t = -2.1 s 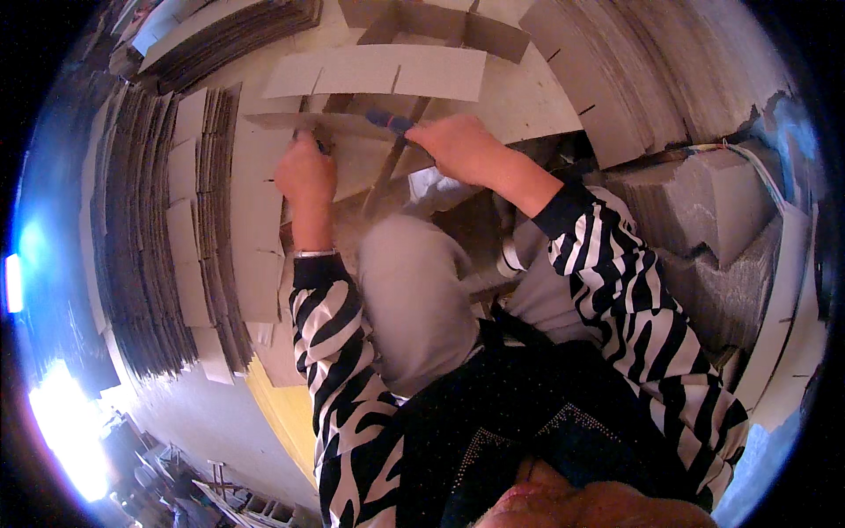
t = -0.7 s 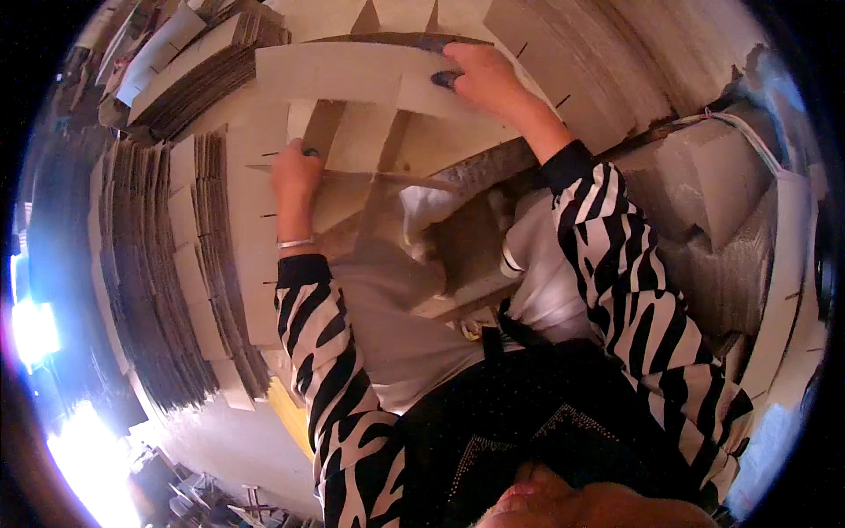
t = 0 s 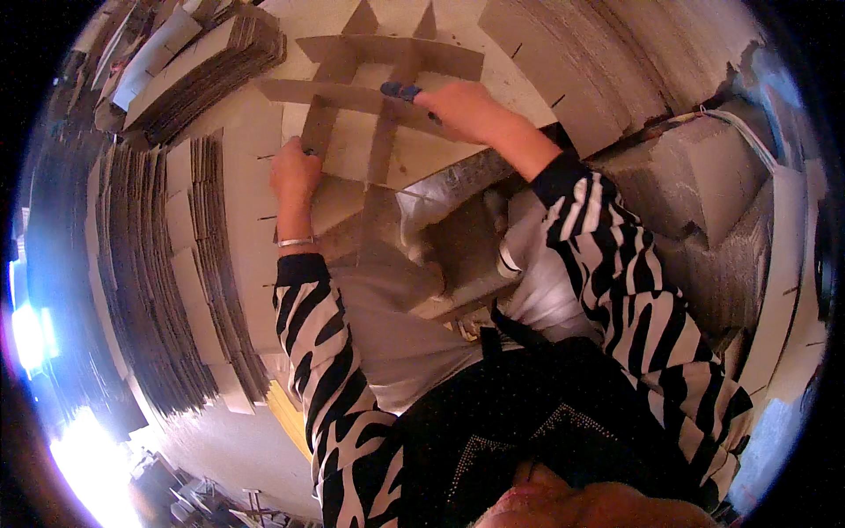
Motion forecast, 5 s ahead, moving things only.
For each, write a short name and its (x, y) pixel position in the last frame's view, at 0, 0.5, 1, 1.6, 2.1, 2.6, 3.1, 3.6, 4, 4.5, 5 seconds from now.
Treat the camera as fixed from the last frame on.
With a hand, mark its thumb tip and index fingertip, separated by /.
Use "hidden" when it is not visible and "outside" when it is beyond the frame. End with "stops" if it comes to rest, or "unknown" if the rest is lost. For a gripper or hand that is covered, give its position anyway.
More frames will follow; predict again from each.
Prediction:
cardboard divider grid: (354, 132) (368, 121) (362, 125) (297, 133) hidden hidden hidden hidden hidden hidden hidden
short slotted cardboard strip: (363, 100) (380, 95) (376, 104) hidden hidden hidden hidden hidden hidden hidden hidden
long slotted cardboard strip: hidden hidden hidden hidden (215, 274) (215, 274) (273, 216) (299, 216) (356, 194) (360, 187) (347, 207)
short slotted cardboard strip: hidden hidden hidden hidden hidden (539, 63) (353, 81) (261, 127) (326, 128) (324, 120) (299, 128)
long slotted cardboard strip: hidden hidden hidden hidden hidden hidden (254, 234) (254, 234) (254, 234) (254, 230) (282, 213)
left hand: (307, 155)/(301, 149) (309, 133)/(301, 118) (280, 145)/(267, 129) (286, 156)/(280, 123) (210, 323)/(195, 300) (244, 261)/(228, 240) (321, 209)/(305, 191) (315, 197)/(315, 192) (347, 173)/(358, 167) (272, 208)/(257, 206) (272, 199)/(275, 194)
right hand: (447, 116)/(425, 104) (463, 125)/(436, 108) (459, 81)/(444, 68) (412, 82)/(402, 81) (402, 96)/(402, 91) (589, 87)/(585, 61) (462, 84)/(448, 63) (420, 128)/(402, 118) (409, 143)/(389, 135) (408, 127)/(393, 114) (399, 141)/(375, 134)

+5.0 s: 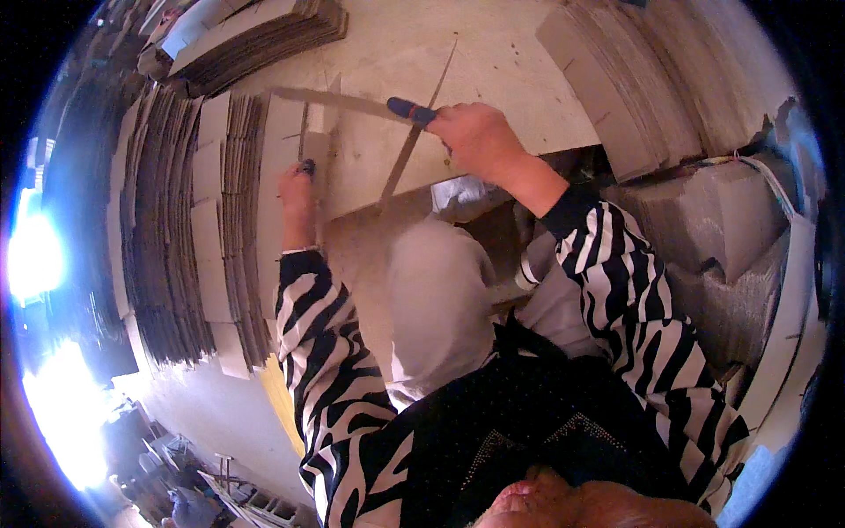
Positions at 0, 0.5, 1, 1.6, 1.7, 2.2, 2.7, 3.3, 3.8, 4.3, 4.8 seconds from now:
long slotted cardboard strip: (389, 195) (411, 189) (420, 160) (420, 160) (392, 186) (407, 185) (402, 180) (427, 173) (422, 178) (433, 154) (433, 154)
short slotted cardboard strip: (376, 108) (411, 117) (455, 48) (455, 48) (455, 48) (455, 48) (455, 48) (474, 38) stops
long slotted cardboard strip: (312, 191) (337, 192) (388, 144) (384, 149) (365, 170) (347, 155) (347, 154) (356, 144) (349, 145) (370, 128) (370, 128)
short slotted cardboard strip: hidden hidden (580, 81) (476, 28) (431, 59) (462, 47) (466, 28) (397, 114) (390, 129) (421, 139) (421, 139)
short slotted cardboard strip: hidden hidden hidden (457, 52) (414, 88) (440, 71) (420, 76) (420, 76) (420, 76) (432, 88) (468, 52)
left hand: (304, 176)/(307, 172) (329, 151)/(339, 141) (305, 246)/(308, 225) (355, 195)/(350, 180) (351, 186)/(347, 173) (350, 182)/(325, 159) (379, 210)/(380, 189) (346, 153)/(340, 149) (406, 187)/(403, 168) (375, 141)/(372, 118) (347, 108)/(334, 87)
right hand: (443, 141)/(421, 130) (459, 130)/(442, 121) (591, 111)/(600, 89) (497, 59)/(503, 47) (467, 76)/(468, 66) (473, 55)/(480, 44) (477, 39)/(491, 33) (450, 119)/(424, 103) (431, 154)/(421, 146) (487, 83)/(480, 65) (500, 74)/(499, 52)

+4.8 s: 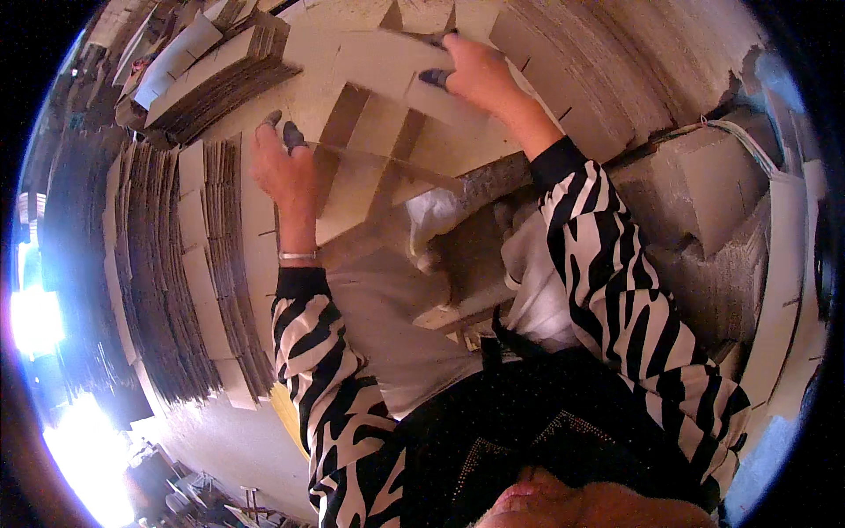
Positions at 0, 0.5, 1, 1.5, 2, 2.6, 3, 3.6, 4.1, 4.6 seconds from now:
long slotted cardboard strip: (393, 165) (397, 161) (395, 160) (401, 162) (397, 159) (413, 140) (400, 148) (408, 139) (386, 146) (367, 143)
short slotted cardboard strip: (414, 48) (416, 49) (413, 50) (416, 51) (422, 54) (447, 50) (438, 60) (439, 60) hidden hidden
long slotted cardboard strip: (327, 148) (332, 138) (329, 139) (334, 140) (334, 140) (349, 123) (339, 126) (337, 121) hidden hidden
short slotted cardboard strip: (389, 66) (380, 82) (366, 82) (371, 91) (374, 96) (402, 84) (382, 93) (385, 103) hidden hidden
short slotted cardboard strip: hidden hidden hidden hidden hidden hidden hidden hidden (537, 81) (547, 66)
left hand: (302, 137)/(287, 119) (332, 147)/(322, 143) (329, 143)/(323, 142) (330, 145)/(327, 142) (333, 144)/(320, 135) (386, 160)/(387, 145) (333, 140)/(329, 134) (343, 115)/(343, 95) (380, 157)/(372, 142) (354, 160)/(341, 118)
right hand: (442, 77)/(439, 55) (455, 93)/(438, 76) (456, 94)/(438, 80) (447, 103)/(426, 90) (452, 105)/(429, 92) (461, 112)/(446, 99) (462, 123)/(444, 107) (452, 126)/(434, 113) (439, 108)/(439, 107) (573, 92)/(579, 69)

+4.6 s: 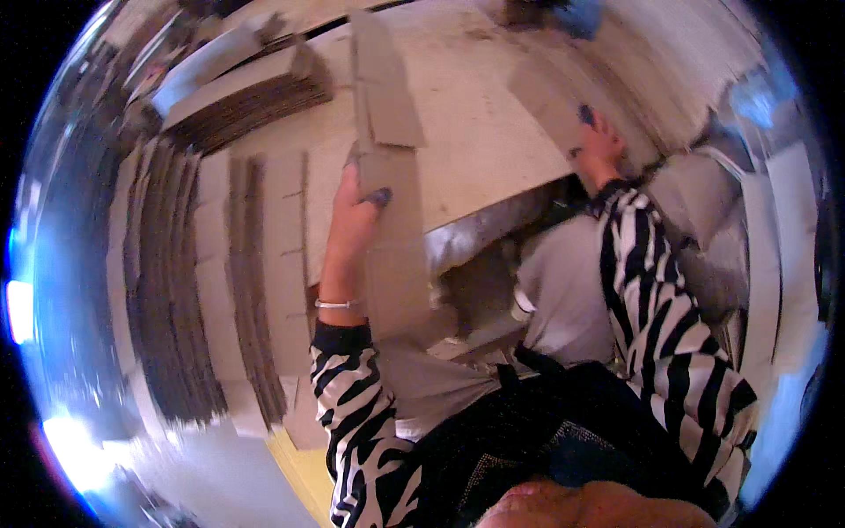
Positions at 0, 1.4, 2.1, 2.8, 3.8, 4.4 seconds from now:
short slotted cardboard strip: (554, 112) (447, 118) (362, 144) (428, 135) (415, 138) (442, 132)
long slotted cardboard strip: (287, 271) (284, 244) (387, 227) (435, 208) (443, 197) (434, 215)
long slotted cardboard strip: hidden hidden (280, 262) (298, 240) (369, 210) (373, 212)
left hand: (375, 194)/(364, 151) (296, 221)/(283, 216) (372, 207)/(377, 204) (317, 218)/(297, 218) (344, 185)/(345, 176) (357, 274)/(338, 255)
right hand: (578, 137)/(584, 115) (491, 156)/(478, 139) (432, 181)/(414, 172) (472, 164)/(456, 147) (470, 151)/(455, 142) (501, 135)/(489, 119)

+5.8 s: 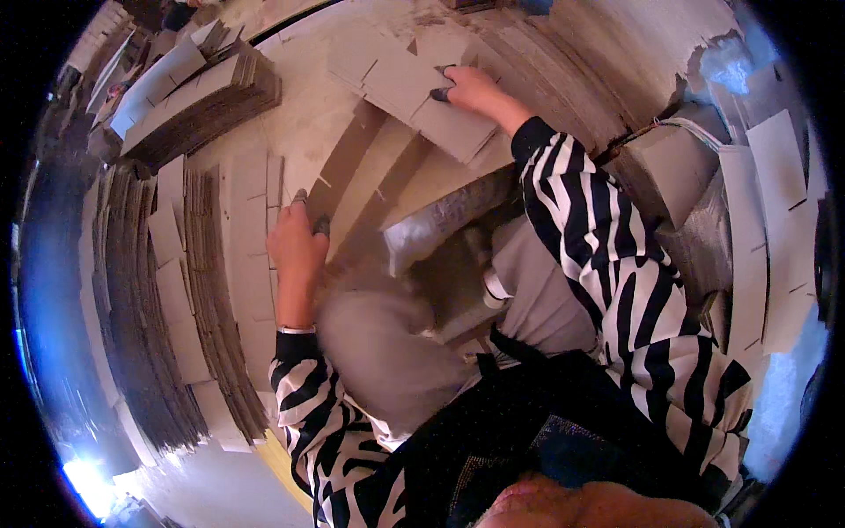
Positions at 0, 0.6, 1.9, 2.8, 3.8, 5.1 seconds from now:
long slotted cardboard strip: (385, 191) (385, 191) (386, 216) (396, 206) (410, 192) (360, 210)
long slotted cardboard strip: (330, 178) (324, 194) (325, 202) (328, 182) (346, 164) hidden
short slotted cardboard strip: (422, 99) (380, 119) (357, 167) (379, 195) (379, 191) hidden
short slotted cardboard strip: (416, 86) (386, 99) (380, 95) (365, 123) (397, 116) hidden
left hand: (313, 226)/(302, 196) (315, 214)/(298, 190) (314, 196)/(305, 189) (334, 182)/(323, 161) (348, 172)/(337, 160) (353, 203)/(352, 171)
right hand: (447, 91)/(444, 82) (412, 111)/(425, 104) (416, 182)/(401, 170) (412, 118)/(403, 98) (458, 139)/(440, 129) (441, 89)/(434, 80)

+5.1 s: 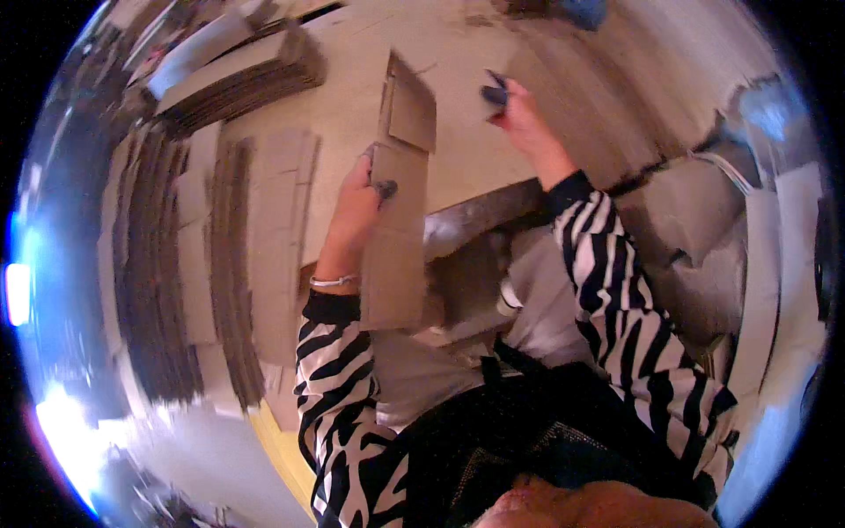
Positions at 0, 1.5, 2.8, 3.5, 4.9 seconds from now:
short slotted cardboard strip: (541, 106) (383, 116) (360, 148) (342, 160) (436, 117)
long slotted cardboard strip: (275, 251) (294, 218) (383, 221) (375, 221) (403, 201)
long slotted cardboard strip: hidden (264, 241) (284, 224) (283, 219) (347, 187)
left hand: (389, 184)/(391, 151) (312, 198)/(306, 196) (292, 206)/(288, 201) (283, 204)/(277, 199) (267, 299)/(255, 299)
right hand: (491, 86)/(484, 76) (443, 148)/(432, 138) (423, 165)/(410, 158) (414, 182)/(399, 176) (505, 123)/(510, 101)

